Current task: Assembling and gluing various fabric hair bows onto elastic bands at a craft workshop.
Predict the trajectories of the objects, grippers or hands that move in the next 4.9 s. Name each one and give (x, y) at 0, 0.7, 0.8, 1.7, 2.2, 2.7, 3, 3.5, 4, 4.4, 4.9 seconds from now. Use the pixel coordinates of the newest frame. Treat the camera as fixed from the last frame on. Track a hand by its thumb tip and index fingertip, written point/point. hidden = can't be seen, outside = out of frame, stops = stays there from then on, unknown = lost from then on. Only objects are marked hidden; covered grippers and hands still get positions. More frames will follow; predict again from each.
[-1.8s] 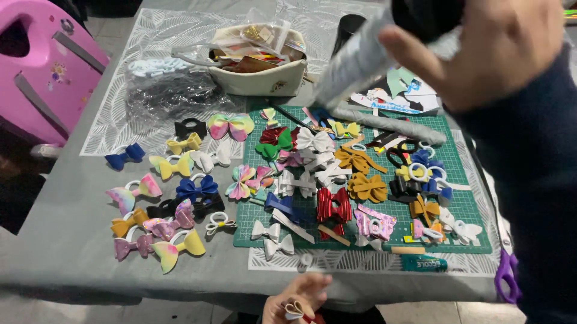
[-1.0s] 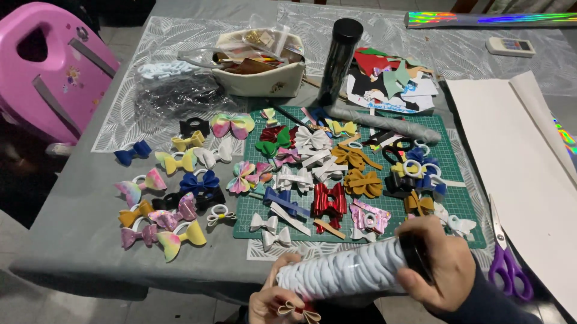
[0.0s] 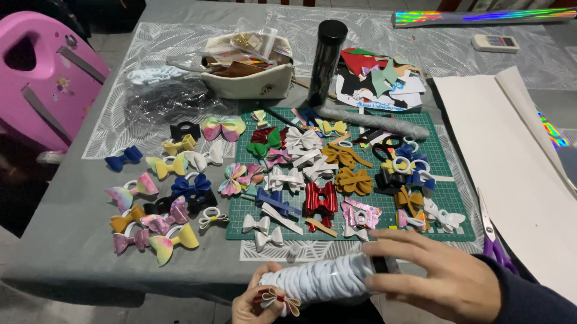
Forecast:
clear tube of white hair elastics: (320, 280) (331, 278) (327, 276) (325, 268) (326, 269) (328, 269) (320, 267) (323, 263) (320, 268) (321, 271) (325, 272)
black round tube lid: (382, 269) (432, 253) (453, 191) (468, 178) (468, 178) (468, 178) (468, 178) hidden hidden hidden (460, 174)
bunch of white hair elastics: hidden (381, 264) (378, 261) (369, 251) (374, 252) (374, 252) (382, 243) (400, 171) (358, 123) stops
left hand: (281, 299)/(281, 293) (278, 300)/(281, 293) (276, 298)/(279, 293) (272, 295)/(276, 285) (274, 295)/(278, 291) (279, 295)/(283, 291) (277, 292)/(280, 287) (273, 290)/(276, 278) (270, 294)/(274, 285) (270, 294)/(275, 281) (273, 294)/(279, 287)
right hand: (395, 301)/(369, 262) (431, 269)/(414, 232) (446, 221)/(446, 177) (382, 291)/(369, 240) (379, 291)/(360, 254) (380, 295)/(365, 257) (393, 282)/(377, 248) (397, 192)/(379, 169) (354, 130)/(358, 122) (372, 118)/(375, 112) (461, 193)/(446, 164)

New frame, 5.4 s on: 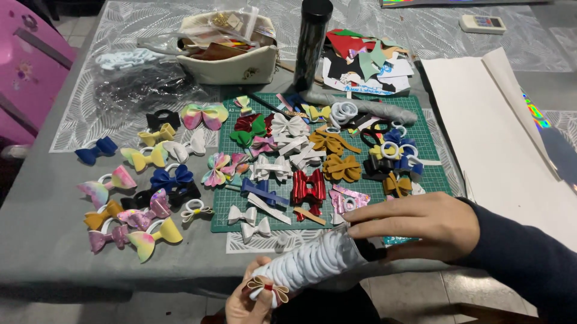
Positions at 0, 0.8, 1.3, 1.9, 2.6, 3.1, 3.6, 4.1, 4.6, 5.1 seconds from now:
clear tube of white hair elastics: (308, 264) (309, 263) (320, 98) (284, 50) stops
black round tube lid: (368, 245) (366, 240) (354, 62) (284, 2) (282, 9) (289, 9) stops
red metallic bow with white elastic: (268, 288) (277, 301) (279, 302) (280, 296) (281, 290) (302, 281) (345, 247) (341, 250) stops
left hand: (265, 287)/(270, 282) (275, 299)/(270, 291) (281, 299)/(278, 294) (290, 293)/(293, 292) (291, 291)/(296, 290) (307, 281)/(308, 277) (346, 250)/(349, 245) (343, 251)/(344, 246) (342, 254)/(344, 248) (343, 255)/(345, 250)
right hand: (387, 264)/(354, 227) (373, 265)/(356, 216) (350, 97)/(344, 48) (281, 17)/outside (280, 24)/outside (310, 76)/(305, 53) (365, 276)/(368, 246) (353, 263)/(362, 245) (352, 265)/(363, 249) (352, 268)/(363, 251)

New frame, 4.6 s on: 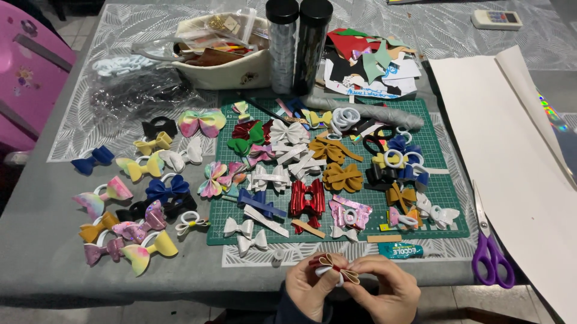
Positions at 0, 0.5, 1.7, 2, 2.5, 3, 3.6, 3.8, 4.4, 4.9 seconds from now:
grey fabric roll: (370, 111) (370, 111) (370, 111) (370, 111) (362, 100) stops
right hand: (346, 282)/(358, 266) (347, 285)/(358, 268) (359, 297)/(366, 265) (420, 149)/(422, 127) (411, 104)/(414, 89) (405, 115)/(408, 103) (351, 294)/(358, 267) (348, 284)/(357, 264) (353, 280)/(360, 263) (349, 288)/(357, 267)

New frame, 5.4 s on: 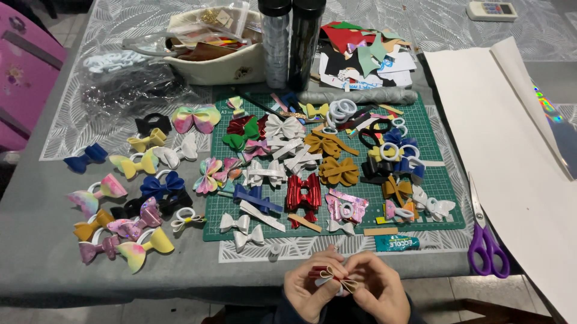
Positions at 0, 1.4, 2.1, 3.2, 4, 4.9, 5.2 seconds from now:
left hand: (337, 283)/(339, 274) (335, 285)/(335, 278) (336, 287)/(336, 279) (339, 278)/(337, 270) (333, 285)/(331, 276) (324, 292)/(315, 235) (319, 270)/(327, 247)
right hand: (360, 292)/(348, 267) (356, 293)/(347, 267) (433, 211)/(447, 174) (448, 178)/(445, 158) (349, 290)/(341, 266) (359, 287)/(363, 256) (354, 287)/(362, 259)

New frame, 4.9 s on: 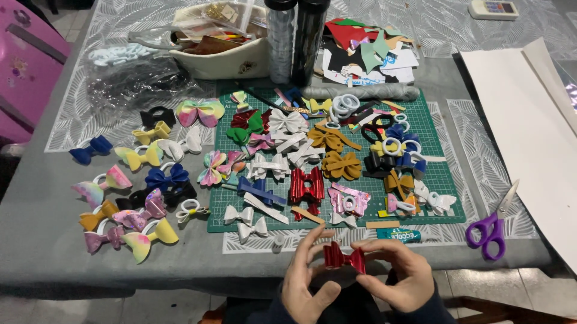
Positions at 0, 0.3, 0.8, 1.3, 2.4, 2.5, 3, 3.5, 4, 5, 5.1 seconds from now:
red metallic bow with white elastic: (344, 258) (338, 261) (336, 261) (341, 256) (436, 103) stops
red metallic bow piece: (307, 184) (307, 184) (307, 184) (307, 184) (307, 184) (307, 184) (307, 184) (303, 181) (334, 257) (320, 245) (320, 244)
teal glue tube: (398, 235) (398, 235) (398, 235) (398, 235) (398, 235) (398, 235) (398, 235) (398, 235) (398, 235) (385, 237) (391, 238)
left hand: (330, 278)/(320, 226) (324, 260)/(332, 238) (321, 257)/(332, 240) (329, 269)/(327, 236) (343, 301)/(345, 298) (340, 303)/(340, 298) (323, 302)/(322, 296) (317, 302)/(314, 295) (315, 275)/(318, 277) (310, 258)/(309, 240) (312, 259)/(310, 244)
right hand: (362, 277)/(366, 248) (358, 278)/(366, 249) (353, 275)/(357, 249) (361, 271)/(365, 242) (455, 113)/(463, 90) (453, 113)/(461, 93) (333, 188)/(325, 168) (322, 182)/(312, 165) (354, 253)/(340, 250) (401, 245)/(393, 229) (406, 243)/(398, 231)

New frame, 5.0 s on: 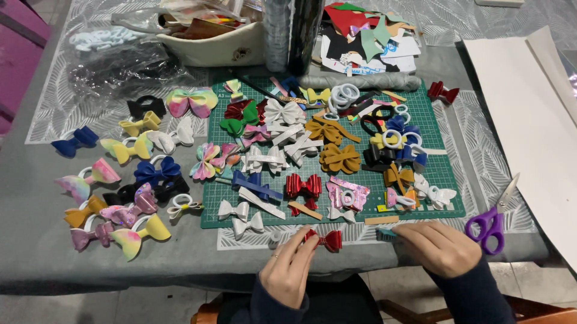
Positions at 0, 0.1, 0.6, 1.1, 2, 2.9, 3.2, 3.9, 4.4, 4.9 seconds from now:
teal glue tube: (389, 232) (396, 233) (380, 222) (367, 228) (354, 231) (355, 233) stops
left hand: (313, 254)/(312, 236) (315, 255)/(313, 241) (354, 291)/(332, 244) (356, 292)/(330, 244) (356, 290)/(331, 244) (356, 289)/(332, 244) stops
right hand: (406, 240)/(398, 224) (411, 238)/(404, 226) (385, 223)/(377, 216) (361, 233)/(359, 227) (350, 237)/(353, 232) (350, 238)/(351, 232) (349, 237)/(352, 234) stops

